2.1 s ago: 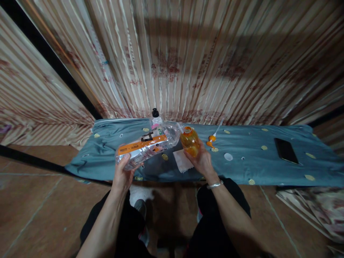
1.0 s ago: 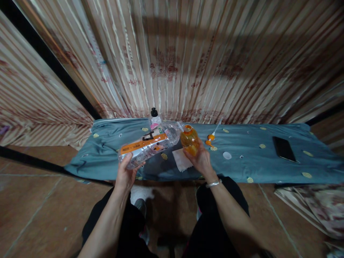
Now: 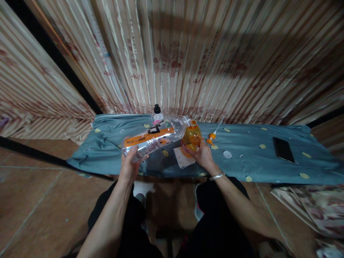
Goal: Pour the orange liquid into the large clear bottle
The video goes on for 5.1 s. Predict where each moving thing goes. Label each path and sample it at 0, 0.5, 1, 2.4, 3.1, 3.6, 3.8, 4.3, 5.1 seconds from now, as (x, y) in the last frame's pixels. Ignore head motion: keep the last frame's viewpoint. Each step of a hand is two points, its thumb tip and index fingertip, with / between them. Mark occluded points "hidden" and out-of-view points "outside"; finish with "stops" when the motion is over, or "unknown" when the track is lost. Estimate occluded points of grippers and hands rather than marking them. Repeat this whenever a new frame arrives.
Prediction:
left hand: (138, 145)/(131, 135) (141, 150)/(129, 136) (144, 157)/(127, 136) (143, 156)/(123, 135) (146, 154)/(137, 142) stops

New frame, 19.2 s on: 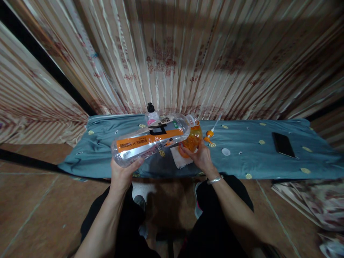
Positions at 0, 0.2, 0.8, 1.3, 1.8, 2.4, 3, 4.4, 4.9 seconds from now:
large clear plastic bottle with orange label: (152, 140) (152, 140) (153, 140) (154, 142) (155, 144) (156, 144) (157, 144) (158, 142) (160, 144)

